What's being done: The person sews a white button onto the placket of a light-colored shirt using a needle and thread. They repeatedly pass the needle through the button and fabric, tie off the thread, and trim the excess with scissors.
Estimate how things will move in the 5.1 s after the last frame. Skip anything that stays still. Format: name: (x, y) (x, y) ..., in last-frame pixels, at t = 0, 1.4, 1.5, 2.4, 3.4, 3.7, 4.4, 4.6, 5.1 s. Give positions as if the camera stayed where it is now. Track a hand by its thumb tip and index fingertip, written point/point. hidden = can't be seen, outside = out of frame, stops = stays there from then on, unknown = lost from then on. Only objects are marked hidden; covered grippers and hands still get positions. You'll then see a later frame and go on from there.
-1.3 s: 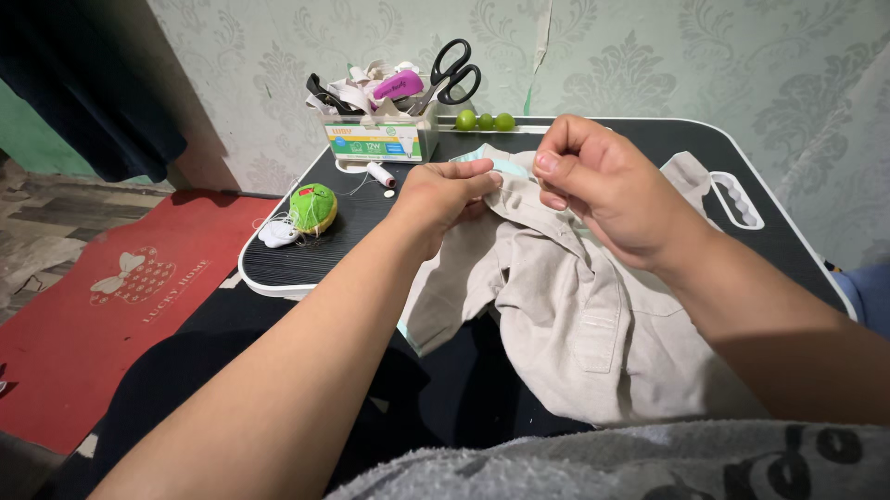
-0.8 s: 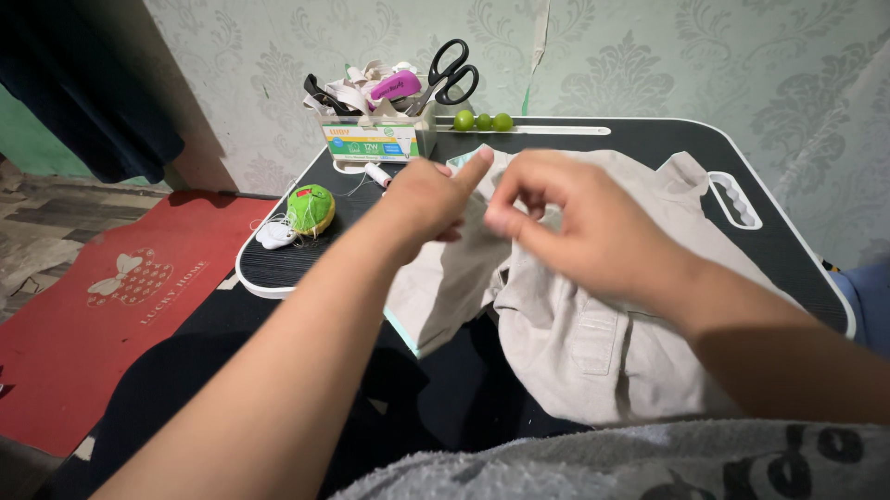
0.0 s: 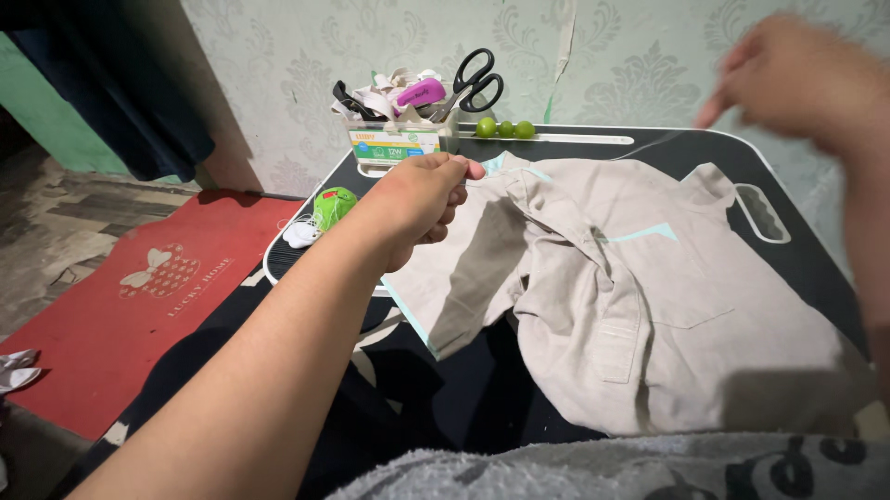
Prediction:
sewing needle with white thread: (476, 169) (485, 141) (482, 140) (523, 131) hidden hidden (601, 136) (618, 113) (618, 122)
left hand: (463, 162)/(479, 179) (444, 159)/(431, 165) (451, 154)/(429, 162) (525, 165)/(523, 146) (502, 188)/(492, 188) (500, 189)/(492, 192) (504, 192)/(496, 196) (507, 188)/(495, 193) (504, 180)/(491, 177)
right hand: (724, 87)/(716, 88) (532, 133)/(518, 138) (530, 133)/(518, 140) (533, 118)/(521, 124) (839, 28)/(830, 32) (793, 48)/(816, 22) (609, 131)/(613, 151) (638, 99)/(644, 117) (626, 115)/(628, 141)

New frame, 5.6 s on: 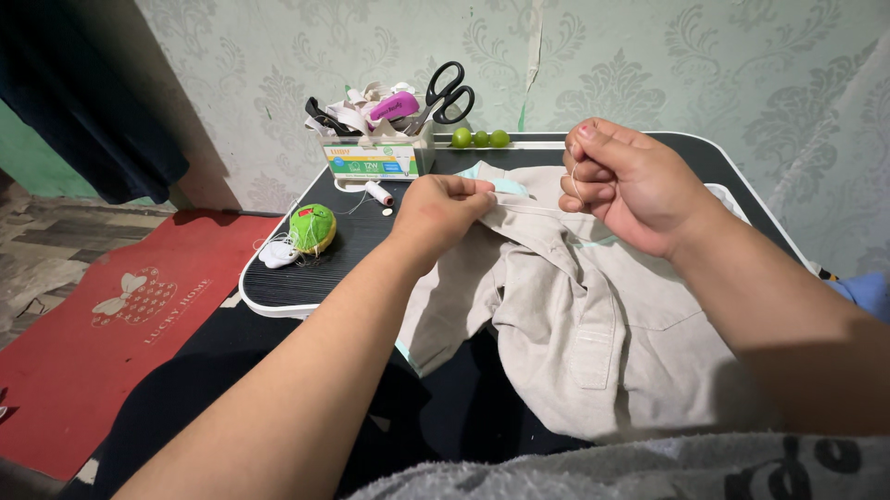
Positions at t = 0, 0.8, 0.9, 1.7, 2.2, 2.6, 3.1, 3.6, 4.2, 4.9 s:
sewing needle with white thread: (574, 136) (466, 261) (447, 282) (441, 186) (451, 169) (442, 154) (439, 155) (467, 151) (476, 153) hidden
left hand: (493, 198)/(492, 195) (507, 200)/(511, 217) (498, 199)/(509, 213) (423, 183)/(445, 183) (431, 161)/(451, 169) (424, 161)/(420, 153) (409, 139)/(426, 130) (458, 170)/(457, 167) (490, 195)/(476, 177) (474, 197)/(461, 196)
right hand: (583, 130)/(587, 162) (493, 242)/(483, 278) (486, 277)/(463, 309) (632, 124)/(631, 125) (479, 179)/(457, 175) (485, 167)/(467, 155) (470, 174)/(459, 170) (479, 137)/(461, 123) (484, 125)/(470, 125) (709, 35)/(716, 39)

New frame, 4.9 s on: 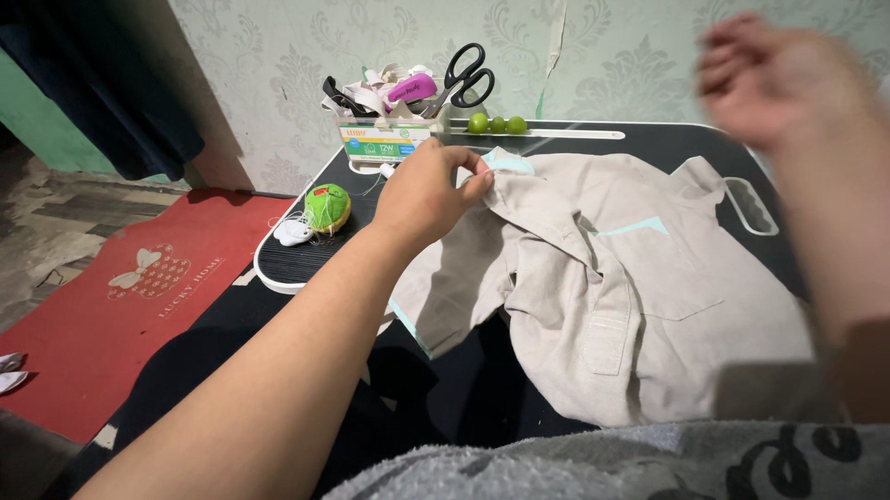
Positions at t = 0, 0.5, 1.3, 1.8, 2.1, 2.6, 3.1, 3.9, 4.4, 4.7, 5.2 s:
sewing needle with white thread: hidden hidden (511, 191) (532, 144) (517, 163) (572, 108) (580, 99) (585, 106) (524, 139) (484, 200) (473, 197)
left hand: (490, 182)/(476, 182) (494, 181)/(490, 194) (491, 183)/(480, 189) (492, 180)/(478, 187) (492, 182)/(478, 187) (490, 187)/(477, 191) (487, 170)/(481, 180) (499, 175)/(499, 180) (480, 192)/(448, 236) (479, 178)/(494, 198) (458, 191)/(473, 204)

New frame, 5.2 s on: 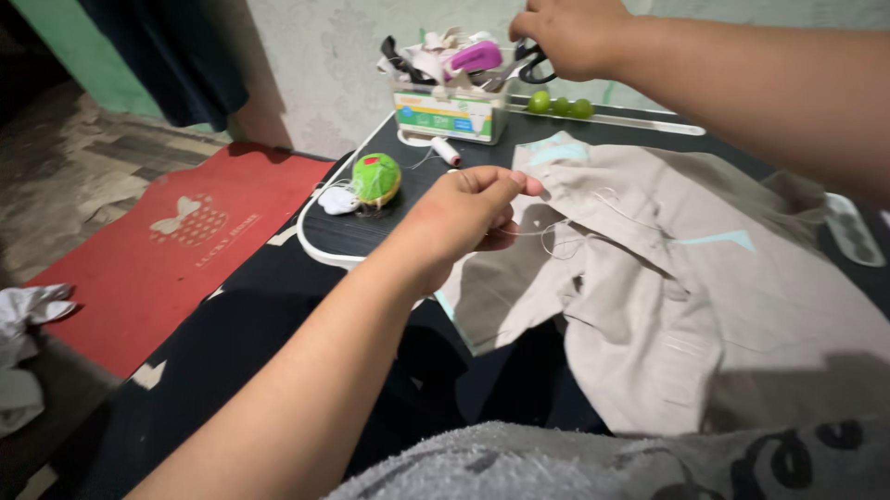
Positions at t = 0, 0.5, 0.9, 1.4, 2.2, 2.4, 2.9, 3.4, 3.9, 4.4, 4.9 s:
black-handled scissors: (520, 64) (573, 133) (669, 259) (595, 238) (573, 240) (573, 231) (591, 187) (562, 44) (485, 55) (602, 88) (602, 88)
sewing needle with white thread: (535, 192) (512, 206) (518, 216) (507, 206) (507, 215) (515, 220) (490, 213) (348, 66) (453, 102) (570, 143) (634, 149)
left hand: (520, 183)/(535, 199) (501, 204)/(516, 218) (511, 204)/(518, 227) (508, 200)/(495, 208) (510, 215)/(503, 224) (516, 221)/(508, 227) (499, 202)/(500, 211) (349, 79)/(351, 94) (482, 104)/(472, 126) (575, 143)/(562, 164) (627, 147)/(603, 163)
right hand: (560, 55)/(524, 37) (573, 58)/(576, 18) (680, 312)/(628, 323) (615, 210)/(567, 282) (570, 230)/(545, 268) (581, 216)/(544, 267) (603, 225)/(550, 193) (600, 46)/(586, 32) (501, 66)/(484, 55) (594, 160)/(580, 140) (670, 160)/(645, 141)

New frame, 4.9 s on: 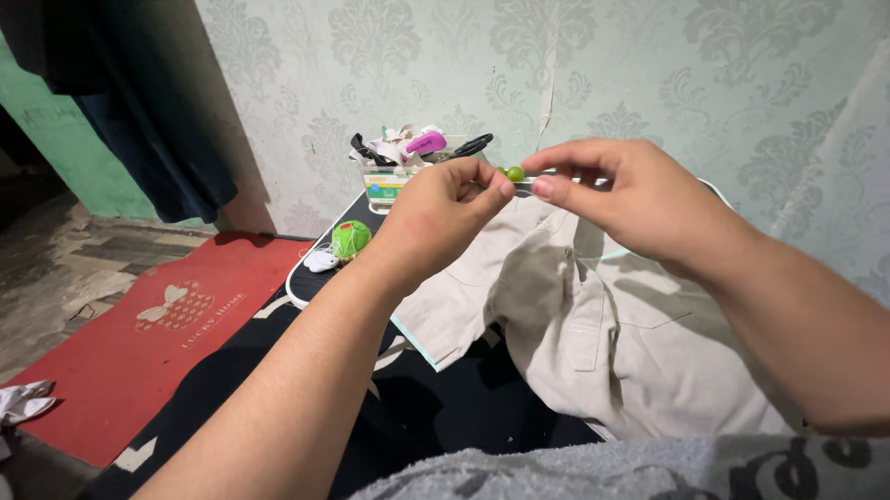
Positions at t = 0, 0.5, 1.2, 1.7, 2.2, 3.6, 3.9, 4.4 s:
sewing needle with white thread: (521, 187) (526, 204) (547, 190) (523, 188) (525, 210) (318, 196) (372, 219) (488, 270)
left hand: (514, 186)/(505, 200) (524, 195)/(512, 201) (537, 206)/(536, 214) (502, 187)/(500, 201) (506, 208)/(506, 223) (303, 188)/(321, 199) (401, 211)/(409, 194) (499, 243)/(515, 263)
right hand: (542, 192)/(531, 182) (543, 204)/(527, 213) (550, 188)/(560, 187) (533, 208)/(564, 202) (530, 213)/(557, 214) (817, 147)/(835, 134) (628, 180)/(627, 147) (488, 286)/(475, 272)

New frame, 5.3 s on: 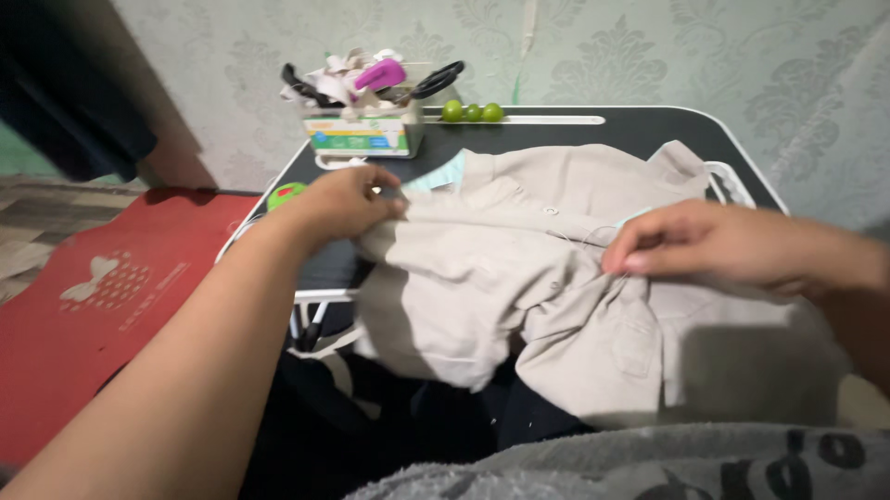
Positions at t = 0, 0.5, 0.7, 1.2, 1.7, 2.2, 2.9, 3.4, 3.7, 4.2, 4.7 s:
beige shirt with mint trim: (591, 275) (565, 286) (559, 278) (552, 288) (575, 296) (586, 294) (622, 157) (612, 177) (619, 248) (618, 240) (611, 256)
left hand: (400, 210)/(394, 186) (424, 206)/(416, 196) (389, 147)/(386, 150) (447, 218)/(429, 202) (489, 214)/(452, 213) (470, 182)/(452, 186) outside/(339, 31) (404, 13)/(387, 18) (431, 188)/(393, 166) (435, 230)/(407, 205) (442, 237)/(424, 198)
right hand: (630, 252)/(613, 259) (599, 261)/(623, 238) (613, 284)/(629, 258) (603, 326)/(626, 272) (642, 283)/(645, 247) (777, 183)/(814, 175) (690, 139)/(730, 133) (666, 21)/(720, 9) (756, 135)/(827, 119) (846, 208)/outside (787, 166)/(840, 159)

